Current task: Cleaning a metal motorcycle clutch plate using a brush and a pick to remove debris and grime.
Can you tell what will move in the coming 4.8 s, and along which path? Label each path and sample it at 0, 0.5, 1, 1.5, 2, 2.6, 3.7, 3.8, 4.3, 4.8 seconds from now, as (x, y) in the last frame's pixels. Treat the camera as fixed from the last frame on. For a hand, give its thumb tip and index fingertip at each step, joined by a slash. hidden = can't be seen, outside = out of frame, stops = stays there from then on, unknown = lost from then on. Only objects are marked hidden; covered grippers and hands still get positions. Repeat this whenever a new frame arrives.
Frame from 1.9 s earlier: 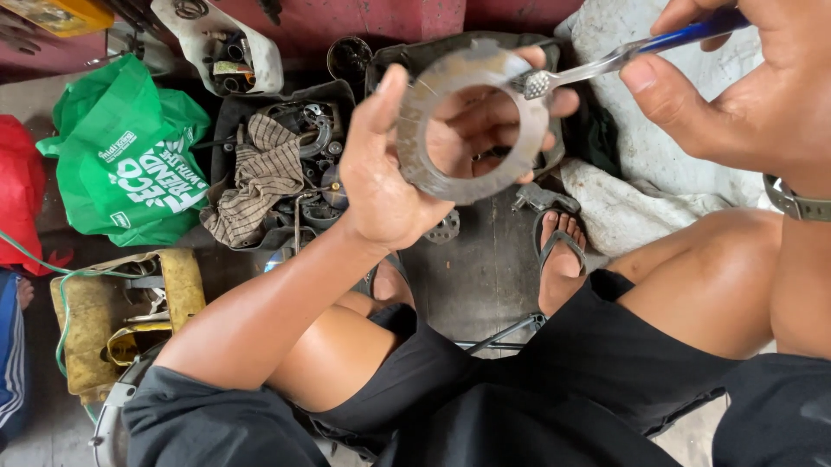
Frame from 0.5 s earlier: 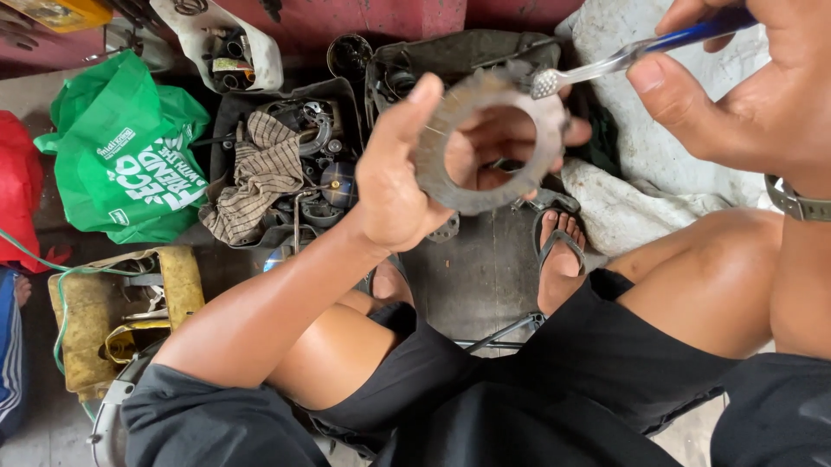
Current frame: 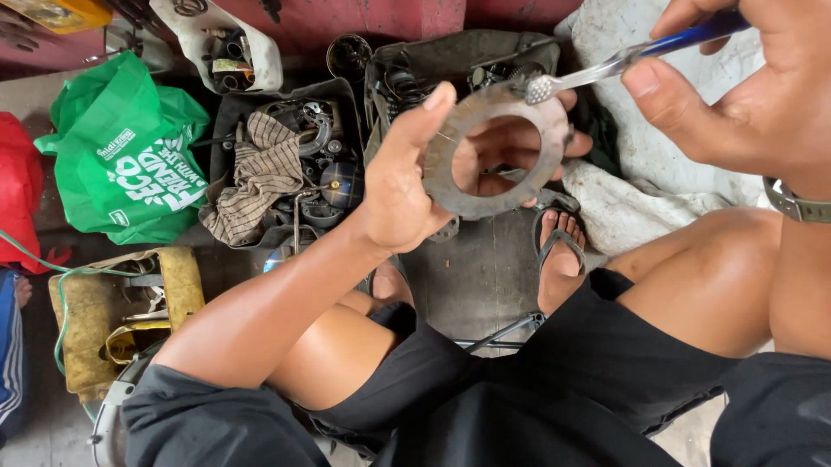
blue-handled toothbrush: (645, 51) (652, 46) (629, 69) (644, 53) (622, 69) (630, 61) (624, 69) (615, 75) (606, 83) (629, 61)
left hand: (447, 93)/(566, 98) (431, 84)/(558, 97) (473, 111)/(564, 130) (463, 100)/(566, 106) (466, 100)/(555, 117) (471, 109)/(562, 106) (467, 110)/(560, 114) (475, 115)/(559, 115) (483, 112)/(564, 121) (476, 108)/(562, 109)
right hand: (641, 69)/(670, 29) (645, 64)/(678, 19) (618, 88)/(651, 49) (639, 68)/(669, 35) (606, 86)/(638, 55) (618, 77)/(644, 51) (609, 81)/(642, 53) (599, 89)/(632, 67) (597, 98)/(620, 70) (618, 79)/(642, 46)

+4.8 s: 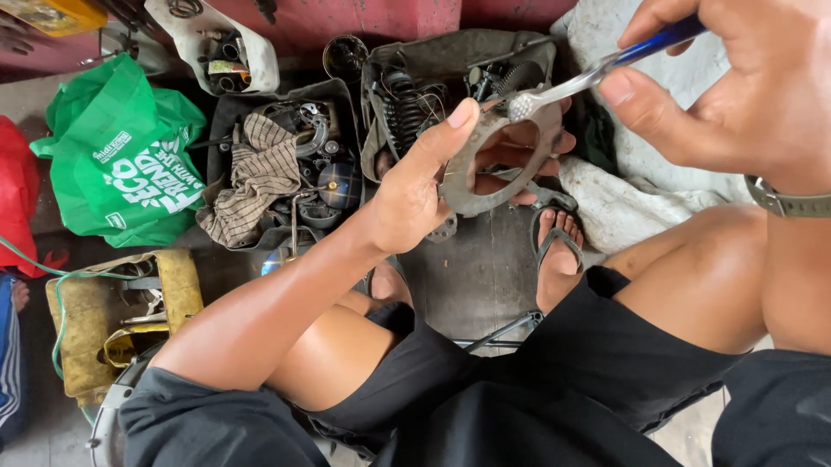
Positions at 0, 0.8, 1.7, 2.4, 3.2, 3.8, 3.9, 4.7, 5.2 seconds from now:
metal clutch plate ring: (503, 153) (501, 147) (501, 141) (502, 141) (497, 141) (498, 145) (497, 144) (494, 138) (490, 141)
blue-handled toothbrush: (622, 58) (596, 81) (589, 81) (583, 84) (554, 117) (560, 110) (555, 121) (548, 142) (544, 135)
left hand: (468, 107)/(556, 108) (468, 97)/(556, 93) (463, 94)/(550, 74) (463, 92)/(550, 73) (458, 93)/(545, 81) (455, 90)/(559, 107) (454, 86)/(548, 87) (464, 150)/(445, 80) (449, 74)/(559, 88)
right hand: (611, 77)/(635, 43) (582, 93)/(611, 73) (578, 90)/(604, 71) (570, 94)/(596, 72) (545, 140)/(571, 92) (548, 135)/(577, 88) (545, 143)/(570, 101) (528, 165)/(562, 114) (530, 157)/(571, 113)

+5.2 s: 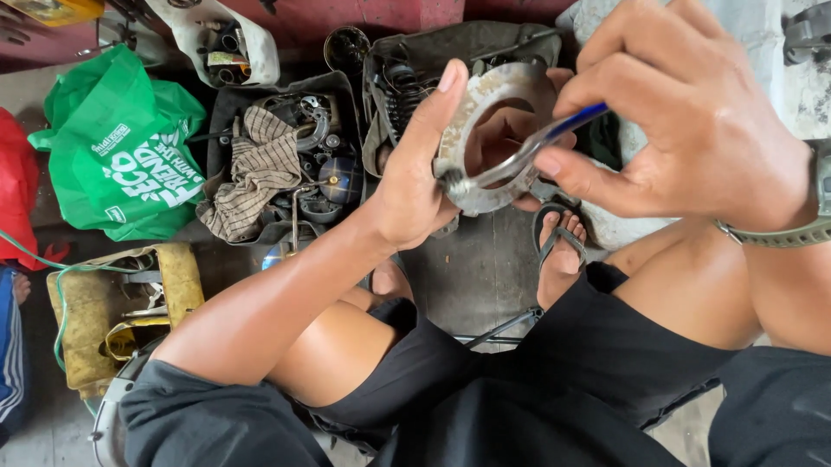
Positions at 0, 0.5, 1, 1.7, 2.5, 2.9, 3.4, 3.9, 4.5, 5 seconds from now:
metal clutch plate ring: (497, 137) (500, 140) (487, 126) (489, 125) (480, 108) (472, 100) (464, 96) stops
blue-handled toothbrush: (552, 131) (554, 134) (567, 133) (573, 112) (574, 119) (572, 126) (592, 101) (610, 86) (612, 86) (596, 101)
left hand: (456, 68)/(569, 83) (461, 71)/(569, 117) (432, 53)/(556, 62) (439, 58)/(557, 60) (414, 48)/(544, 44) (397, 40)/(537, 39) (384, 41)/(531, 30) (385, 40)/(528, 36) (379, 47)/(518, 50) (377, 43)/(524, 44)
right hand: (537, 154)/(581, 109) (540, 152)/(575, 107) (553, 149)/(586, 108) (554, 124)/(587, 87) (559, 126)/(590, 95) (548, 138)/(590, 101) (568, 112)/(613, 72) (553, 137)/(587, 97) (591, 102)/(625, 64) (571, 112)/(612, 80)

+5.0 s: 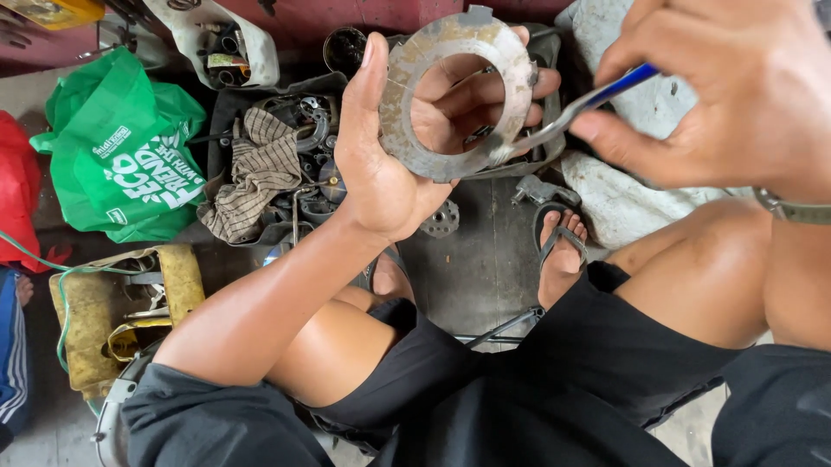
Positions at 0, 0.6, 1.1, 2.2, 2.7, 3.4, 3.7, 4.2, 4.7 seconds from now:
blue-handled toothbrush: (593, 100) (622, 67) (610, 86) (604, 88) (618, 71) (612, 77) (621, 69) (607, 85) (602, 90)
left hand: (373, 44)/(520, 44) (370, 43)/(512, 50) (370, 48)/(522, 40) (371, 53)/(504, 65) (376, 49)/(521, 56) (378, 58)/(503, 76) (377, 48)/(514, 62) (377, 53)/(528, 52) (375, 53)/(526, 56)
right hand: (569, 111)/(609, 79) (606, 87)/(639, 53) (586, 101)/(621, 67) (580, 101)/(617, 67) (603, 92)/(632, 56) (591, 96)/(622, 67) (606, 90)/(635, 57) (586, 101)/(618, 68) (581, 109)/(614, 69)

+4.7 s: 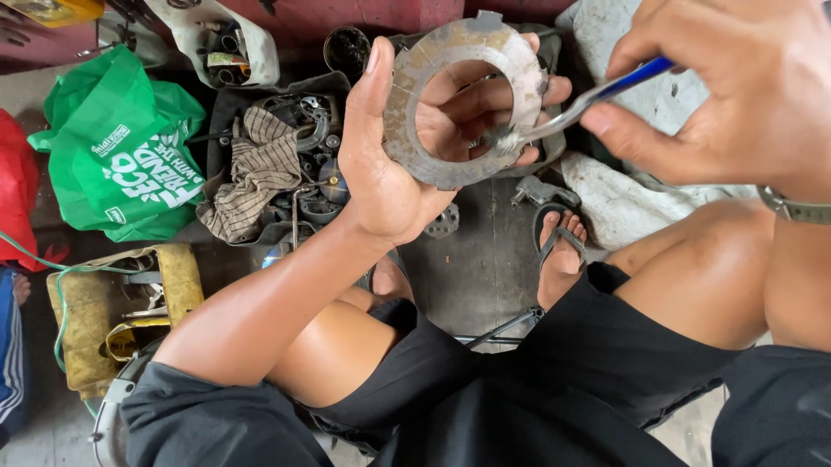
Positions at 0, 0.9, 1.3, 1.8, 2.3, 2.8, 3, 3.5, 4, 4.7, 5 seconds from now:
blue-handled toothbrush: (606, 90) (615, 83) (621, 81) (613, 85) (622, 77) (608, 91) (628, 71) (602, 97) (627, 71) stops
left hand: (379, 51)/(531, 55) (378, 49)/(532, 53) (375, 53)/(523, 56) (373, 51)/(521, 59) (374, 55)/(519, 58) (369, 51)/(520, 56) (369, 59)/(503, 73) (368, 53)/(503, 61) (364, 64)/(497, 73) (359, 55)/(497, 63) (360, 52)/(518, 37)
right hand: (585, 108)/(618, 68) (596, 101)/(628, 69) (602, 100)/(633, 68) (594, 102)/(627, 71) (606, 98)/(634, 70) (587, 108)/(620, 72) (616, 94)/(643, 59) (578, 109)/(618, 78) (613, 94)/(638, 60) (601, 98)/(630, 69) (606, 97)/(634, 70)

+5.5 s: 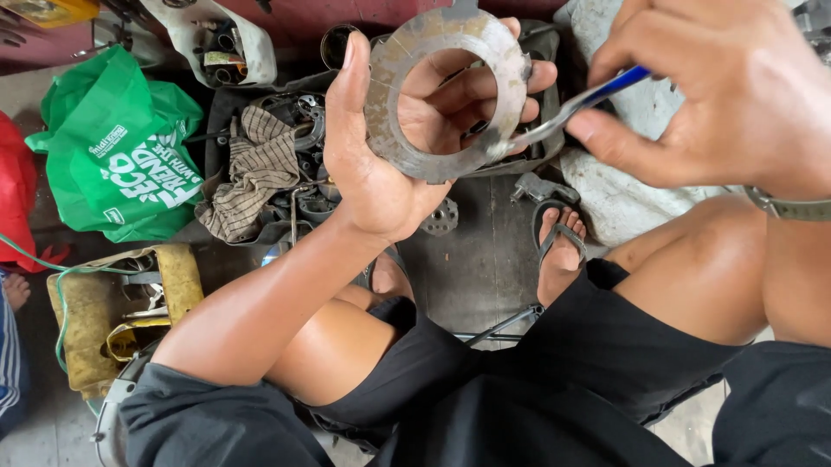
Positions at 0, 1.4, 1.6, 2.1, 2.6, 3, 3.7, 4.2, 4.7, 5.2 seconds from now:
blue-handled toothbrush: (588, 99) (599, 94) (605, 83) (619, 72) (592, 101) (612, 77) (612, 76) (584, 102) (606, 73) (588, 101)
left hand: (353, 48)/(506, 39) (355, 52)/(509, 45) (349, 49)/(508, 31) (347, 51)/(508, 30) (352, 47)/(513, 33) (349, 54)/(507, 33) (349, 53)/(503, 38) (350, 45)/(512, 35) (349, 53)/(490, 65) (349, 46)/(512, 27)
right hand: (571, 112)/(600, 79) (580, 104)/(612, 83) (591, 98)/(617, 74) (608, 92)/(629, 69) (576, 114)/(604, 86) (601, 98)/(622, 74) (599, 94)/(624, 74) (569, 120)/(589, 90) (599, 89)/(620, 71) (574, 116)/(594, 92)

